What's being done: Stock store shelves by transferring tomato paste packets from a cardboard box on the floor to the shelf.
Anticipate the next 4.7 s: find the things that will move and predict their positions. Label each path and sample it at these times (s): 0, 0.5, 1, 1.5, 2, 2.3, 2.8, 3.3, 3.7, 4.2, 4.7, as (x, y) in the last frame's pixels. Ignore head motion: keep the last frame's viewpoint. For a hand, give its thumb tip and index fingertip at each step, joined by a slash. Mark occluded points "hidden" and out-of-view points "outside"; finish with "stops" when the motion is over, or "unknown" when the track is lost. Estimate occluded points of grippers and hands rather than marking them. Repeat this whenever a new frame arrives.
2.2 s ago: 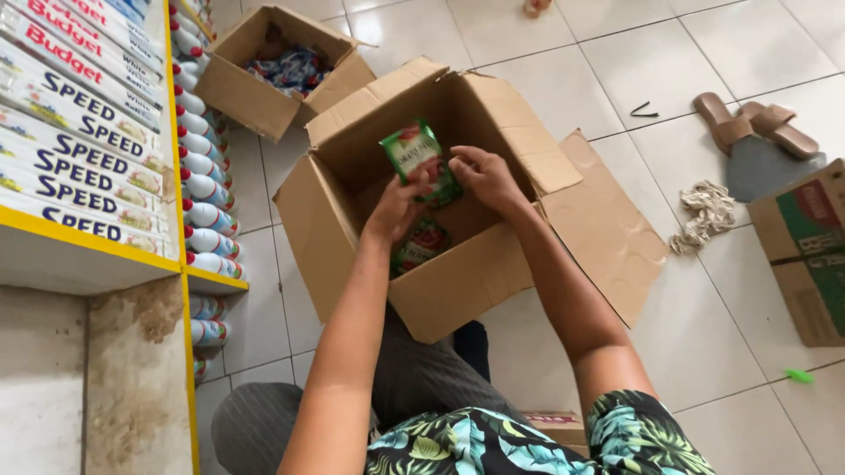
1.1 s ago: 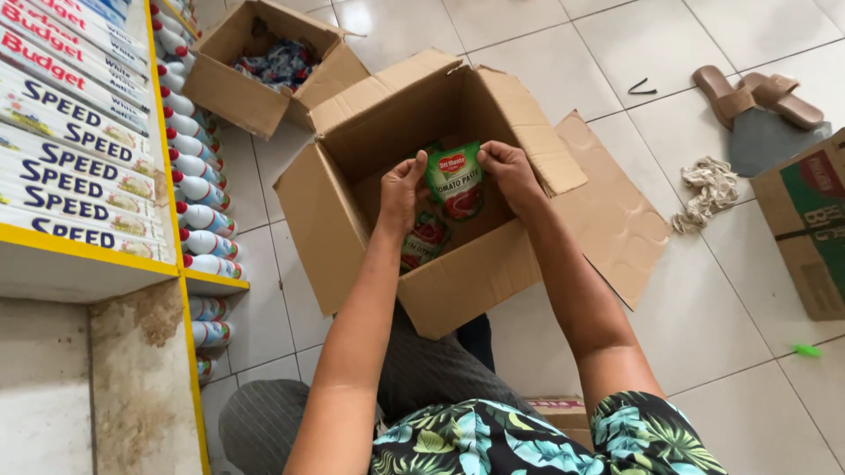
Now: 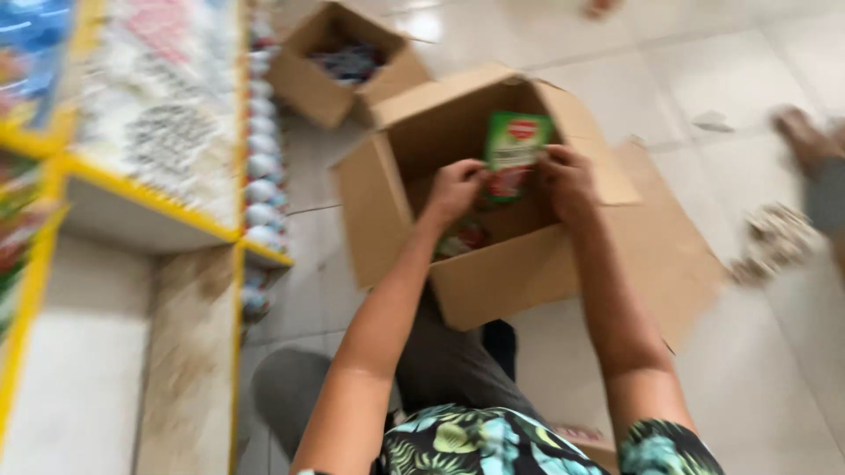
green tomato paste pouch: (515, 156) (242, 167) outside outside outside outside outside stops
green tomato paste pouch: (484, 184) (484, 184) (484, 184) (484, 184) (484, 184) (484, 184) (484, 184) (484, 184) (484, 184) (477, 167) (459, 145)
left hand: (486, 171)/(485, 167) (208, 226)/(196, 219) outside outside outside outside outside (415, 171)/(404, 171) (460, 164)/(454, 172) (455, 167)/(448, 182) (453, 142)/(470, 152)
right hand: (538, 154)/(537, 156) (279, 128)/(275, 126) outside outside outside outside outside (392, 135)/(397, 130) (471, 170)/(464, 165) (478, 186)/(478, 184) (478, 178)/(481, 170)

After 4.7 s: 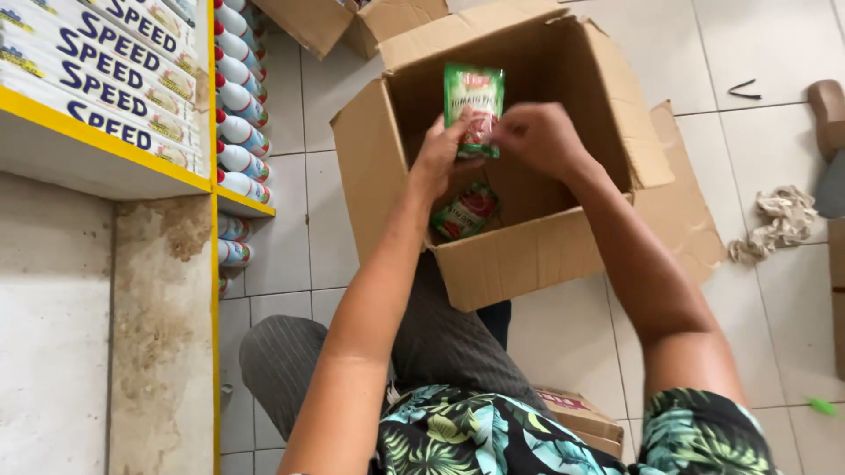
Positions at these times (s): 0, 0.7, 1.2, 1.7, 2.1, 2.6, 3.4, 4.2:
green tomato paste pouch: (473, 111) (503, 119) (506, 114) (212, 137) outside outside outside outside
left hand: (463, 102)/(480, 113) (473, 121)/(478, 116) (475, 121)/(474, 117) (178, 192)/(160, 182) outside outside outside outside
right hand: (489, 147)/(493, 138) (529, 115)/(529, 117) (531, 109)/(529, 107) (275, 70)/(266, 57) outside outside outside outside

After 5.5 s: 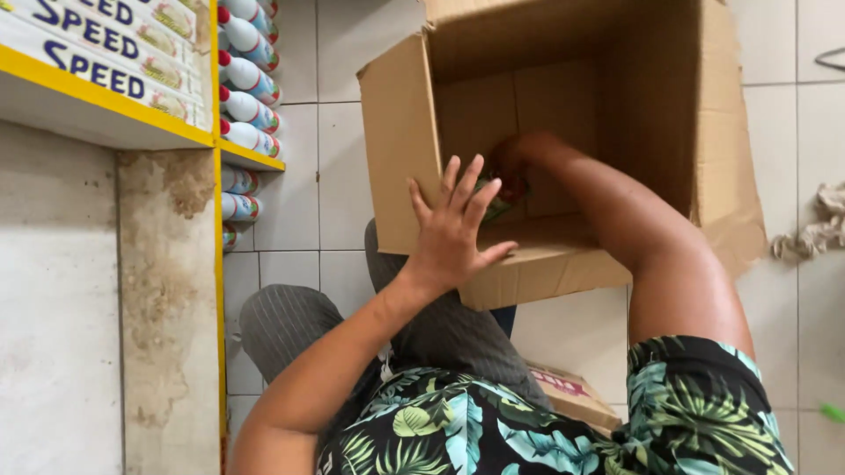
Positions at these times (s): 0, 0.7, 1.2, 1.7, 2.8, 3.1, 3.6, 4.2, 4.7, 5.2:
green tomato paste pouch: (496, 195) (554, 143) (543, 181) outside outside hidden hidden hidden hidden hidden
left hand: (511, 251)/(498, 185) (521, 212)/(504, 187) (509, 215)/(504, 206) outside/(54, 459) outside outside outside outside outside outside
right hand: (507, 158)/(503, 148) (589, 168)/(600, 165) (574, 195)/(577, 202) (225, 228)/(203, 224) outside outside outside outside outside outside

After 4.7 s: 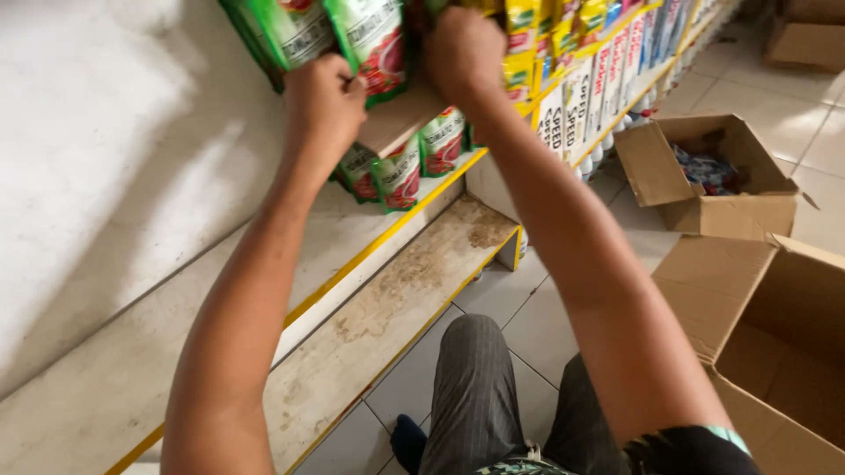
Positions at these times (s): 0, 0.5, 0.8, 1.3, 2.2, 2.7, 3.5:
green tomato paste pouch: (371, 37) (357, 31) (351, 32) (342, 30) hidden hidden hidden
large open cardboard box: (782, 350) (782, 350) (782, 350) (782, 350) (839, 384) (833, 374) (820, 351)
left hand: (366, 73)/(358, 81) (346, 85)/(339, 92) (342, 84)/(334, 88) (340, 79)/(329, 83) (715, 268)/(700, 265) (691, 347)/(672, 315) (678, 346)/(642, 346)
right hand: (438, 23)/(449, 39) (421, 62)/(420, 61) (388, 91)/(396, 95) (382, 97)/(384, 78) (773, 438)/(817, 405) (786, 440)/(812, 449) (791, 420)/(782, 413)

